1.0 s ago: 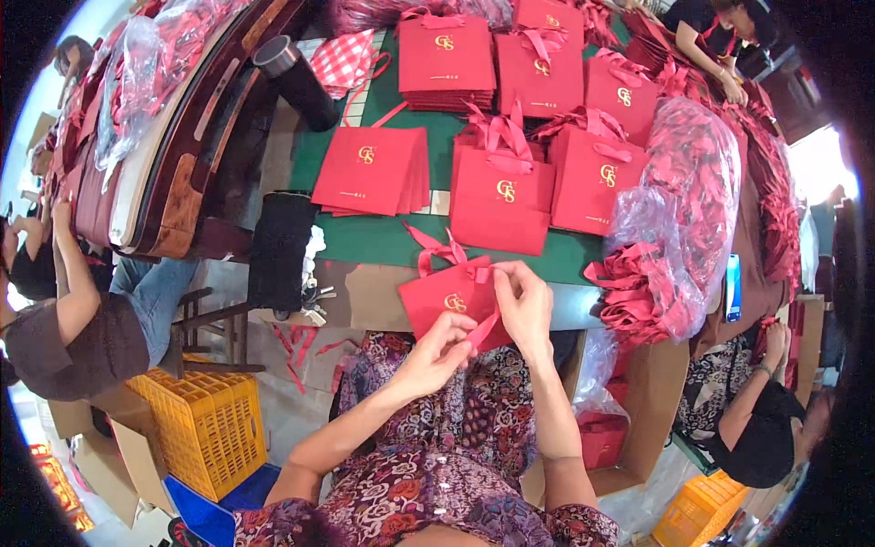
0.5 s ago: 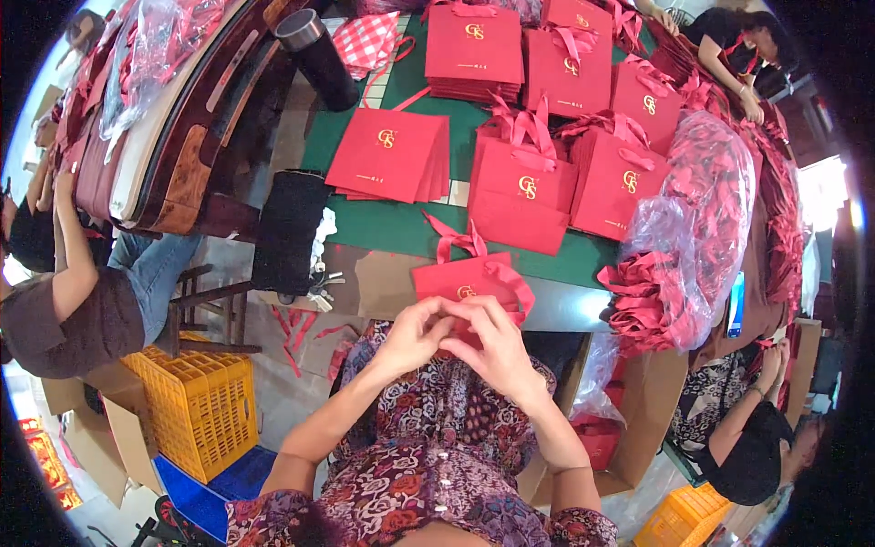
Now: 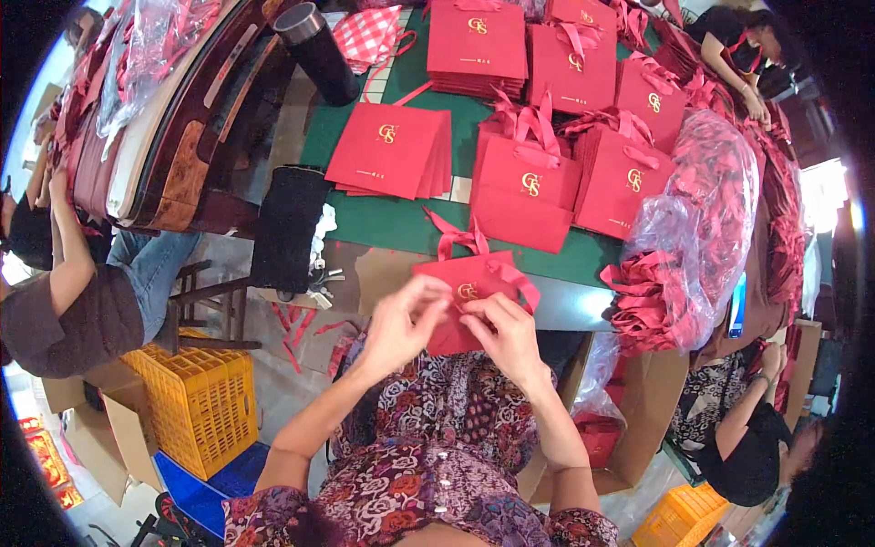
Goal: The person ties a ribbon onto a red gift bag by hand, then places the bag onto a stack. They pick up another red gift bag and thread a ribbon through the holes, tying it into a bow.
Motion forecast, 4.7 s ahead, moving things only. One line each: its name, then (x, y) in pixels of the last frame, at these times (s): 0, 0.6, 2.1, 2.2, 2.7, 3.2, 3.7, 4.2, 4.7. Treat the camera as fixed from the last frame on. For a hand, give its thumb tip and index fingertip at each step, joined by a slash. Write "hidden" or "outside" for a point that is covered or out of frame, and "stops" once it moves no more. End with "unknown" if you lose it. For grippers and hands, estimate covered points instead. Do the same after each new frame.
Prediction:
red gift bag with gold logo: (468, 301) (474, 308) (481, 322) (478, 323) (471, 335) (473, 329) (478, 329) (487, 321) (469, 358)
red satin ribbon: (517, 286) (512, 284) (484, 327) (481, 327) (481, 330) (483, 328) (485, 325) (492, 307) (508, 291)
left hand: (445, 305)/(441, 286) (438, 295)/(436, 272) (459, 314)/(466, 307) (462, 312)/(465, 306) (469, 289)/(462, 282) (472, 292)/(467, 288) (480, 293)/(476, 287) (482, 303)/(475, 273) (454, 350)/(454, 315)
right hand: (466, 319)/(470, 307) (456, 293)/(463, 290) (468, 296)/(471, 298) (468, 295)/(468, 297) (507, 265)/(510, 265) (495, 283)/(497, 279) (493, 285)/(491, 277) (507, 280)/(505, 279) (535, 252)/(532, 251)

